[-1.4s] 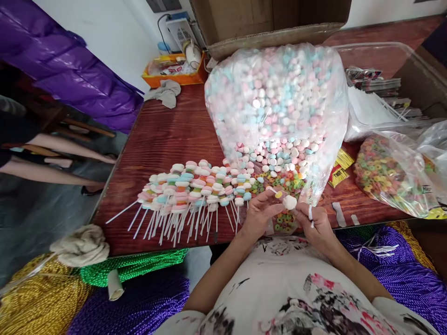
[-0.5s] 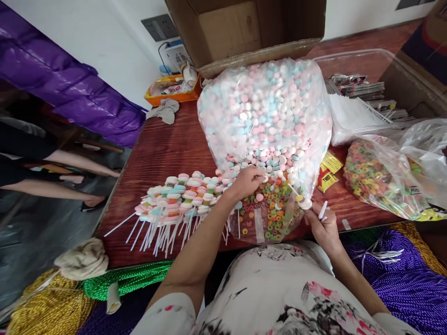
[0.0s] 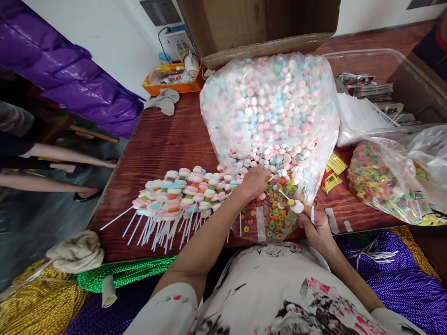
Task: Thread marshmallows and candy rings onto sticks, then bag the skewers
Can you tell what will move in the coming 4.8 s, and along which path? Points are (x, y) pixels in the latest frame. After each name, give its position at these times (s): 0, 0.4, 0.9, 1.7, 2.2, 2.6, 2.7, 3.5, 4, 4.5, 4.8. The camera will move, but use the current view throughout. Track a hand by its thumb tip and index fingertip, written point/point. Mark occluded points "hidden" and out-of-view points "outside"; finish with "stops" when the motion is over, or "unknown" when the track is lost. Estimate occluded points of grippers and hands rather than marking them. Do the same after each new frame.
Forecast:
skewer stick with white marshmallows: (296, 205) (292, 201) (273, 212) (265, 206) (265, 195) (275, 198) (284, 194) (288, 209) (277, 216) stops
bunch of white sticks: (312, 215) (308, 211) (288, 230) (279, 214) (280, 207) (297, 210) (304, 204) (307, 220) (288, 234) (297, 227) (296, 224)
yellow candy ring: (291, 202) (288, 199) (267, 210) (258, 201) (257, 191) (276, 191) (281, 191) (286, 207) (274, 215) stops
white marshmallow: hidden (268, 184) (245, 198) (246, 194) (243, 179) (267, 193) (276, 186) (281, 203) (268, 211) stops
orange candy ring: hidden hidden hidden hidden hidden hidden hidden (255, 210) (257, 206) (254, 201) (255, 207)
left hand: (269, 177)/(268, 181) (272, 189)/(271, 184) (250, 204)/(242, 194) (247, 199)/(248, 193) (249, 188)/(248, 175) (265, 205)/(270, 191) (267, 211)/(270, 194) (260, 216)/(260, 208) (259, 212)/(252, 203) (251, 207)/(250, 203) (254, 211)/(251, 206)
right hand: (298, 214)/(302, 227) (294, 212)/(296, 222) (282, 225)/(269, 224) (269, 220)/(268, 230) (266, 205)/(264, 215) (276, 207)/(278, 218) (288, 205)/(289, 216) (295, 222)/(291, 230) (289, 229)/(274, 227) (282, 226)/(282, 239) (283, 225)/(287, 240)

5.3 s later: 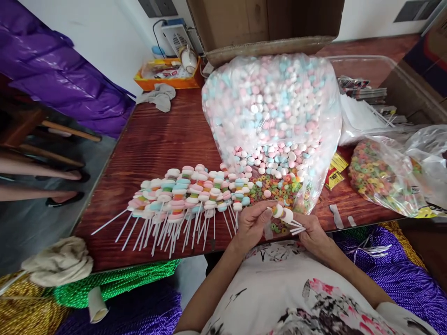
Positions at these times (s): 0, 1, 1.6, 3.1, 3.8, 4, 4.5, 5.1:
skewer stick with white marshmallows: (284, 214) hidden (319, 197) (287, 205) (284, 209) (282, 212) (273, 214) (275, 205)
bunch of white sticks: (298, 227) hidden (337, 211) (293, 220) (288, 225) (286, 227) (294, 225) (289, 217)
yellow candy ring: (283, 214) hidden hidden (286, 204) (284, 209) (281, 211) (273, 214) (275, 205)
white marshmallow: (277, 211) hidden (316, 194) (280, 202) (277, 207) (275, 208) (269, 209) (269, 201)
orange candy ring: (270, 208) hidden hidden (274, 199) (272, 204) (270, 204) (265, 205) (265, 198)
left hand: (271, 211)/(278, 206) (260, 170)/(261, 173) (274, 163)/(276, 162) (263, 197)/(257, 187) (262, 203)/(257, 188) (262, 201)/(258, 190) (261, 202)/(262, 195) (256, 198)/(249, 178)

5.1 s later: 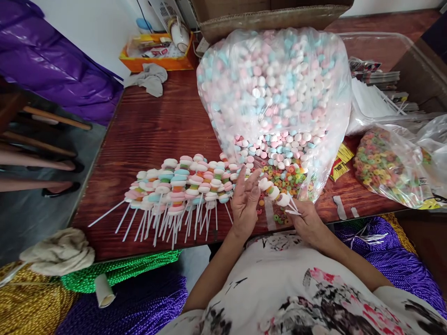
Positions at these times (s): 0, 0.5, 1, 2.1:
skewer stick with white marshmallows: (279, 196) (285, 207) (293, 208) (295, 203)
bunch of white sticks: (293, 208) (300, 218) (307, 221) (311, 221)
yellow candy ring: (279, 196) (283, 206) (292, 206) (294, 203)
white marshmallow: (273, 193) (278, 203) (286, 206) (289, 199)
orange candy ring: (269, 189) (275, 197) (280, 206) hidden
white marshmallow: (264, 184) (269, 196) (275, 207) (276, 190)
left hand: (260, 189)/(252, 169) (266, 191)/(273, 186) (276, 212)/(276, 207) (273, 196)/(276, 190)
right hand: (287, 210)/(288, 221) (294, 217)/(296, 229) (306, 215)/(298, 221) (303, 214)/(296, 220)

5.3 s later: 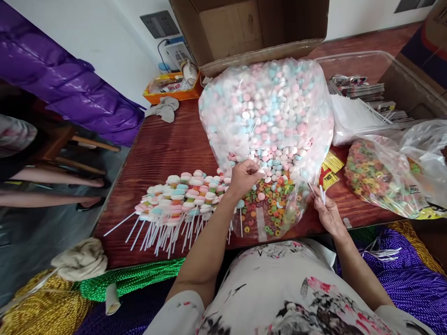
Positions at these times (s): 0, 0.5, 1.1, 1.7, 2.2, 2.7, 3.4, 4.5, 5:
bunch of white sticks: (323, 195) (333, 196) (332, 207) (288, 223) (280, 226) (282, 210) (276, 202) (297, 218) (298, 217)
white skewer stick: (312, 188) (316, 188) (317, 191) (272, 205) (267, 206) (268, 199) (260, 193) (283, 204) (284, 202)
pink marshmallow: hidden hidden hidden (248, 191) (250, 192) (250, 188) (265, 195) (287, 205) (288, 205)
left hand: (264, 175)/(260, 173) (270, 173)/(271, 177) (269, 180)/(274, 181) (252, 199)/(246, 188) (254, 197)/(251, 193) (253, 197)/(250, 183) (261, 204)/(266, 196) (257, 219)/(260, 221) (263, 208)/(267, 207)
right hand: (314, 199)/(306, 190) (317, 196)/(312, 191) (317, 199)/(312, 193) (285, 220)/(270, 206) (284, 224)/(267, 207) (279, 215)/(263, 202) (272, 206)/(270, 214) (297, 219)/(290, 222) (299, 218)/(289, 219)

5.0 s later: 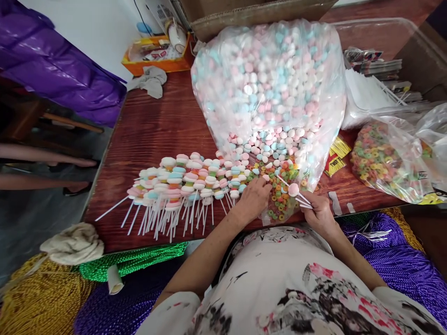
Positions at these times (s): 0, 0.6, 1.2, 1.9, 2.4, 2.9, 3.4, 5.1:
bunch of white sticks: (305, 202) (314, 201) (311, 205) (292, 210) (310, 213) (326, 195) (325, 191) (327, 194)
white skewer stick: (290, 187) (300, 188) (298, 191) (278, 197) (284, 196) (307, 186) stops
pink marshmallow: (293, 190) (303, 190) (302, 194) (283, 199) (293, 200) (308, 187) (308, 184) (311, 186)
left hand: (266, 193)/(270, 192) (273, 191)/(281, 192) (281, 201)/(283, 204) (264, 192)/(260, 187) (289, 203)/(285, 166) (276, 194)/(289, 193) (275, 195)/(281, 194) (249, 168)/(255, 166)
right hand: (305, 203)/(295, 204) (312, 203)/(305, 207) (313, 207)/(302, 205) (296, 211)/(287, 215) (295, 208)/(287, 210) (309, 194)/(306, 201) (308, 192)/(305, 200) (310, 196)/(307, 203)

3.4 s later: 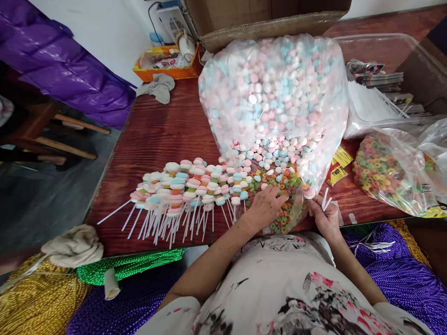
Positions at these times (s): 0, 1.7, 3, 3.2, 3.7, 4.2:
bunch of white sticks: (326, 200) (328, 204) (296, 221) (293, 221) (287, 219) (284, 209)
white skewer stick: (308, 191) (310, 193) (280, 202) (278, 203) (277, 203) (271, 197)
pink marshmallow: (309, 193) (312, 195) (285, 206) (283, 206) (278, 204) (272, 199)
orange candy ring: hidden (307, 191) (278, 201) (276, 201) (271, 199) (264, 192)
left hand: (276, 203)/(282, 202) (251, 175)/(257, 173) (259, 193)/(253, 179) (261, 194)/(256, 180) (260, 193)/(266, 184) (246, 184)/(245, 175)
right hand: (309, 201)/(306, 208) (311, 205)/(308, 212) (294, 220)/(283, 223) (292, 219)/(283, 224) (286, 219)/(280, 225) (278, 211)/(278, 223)

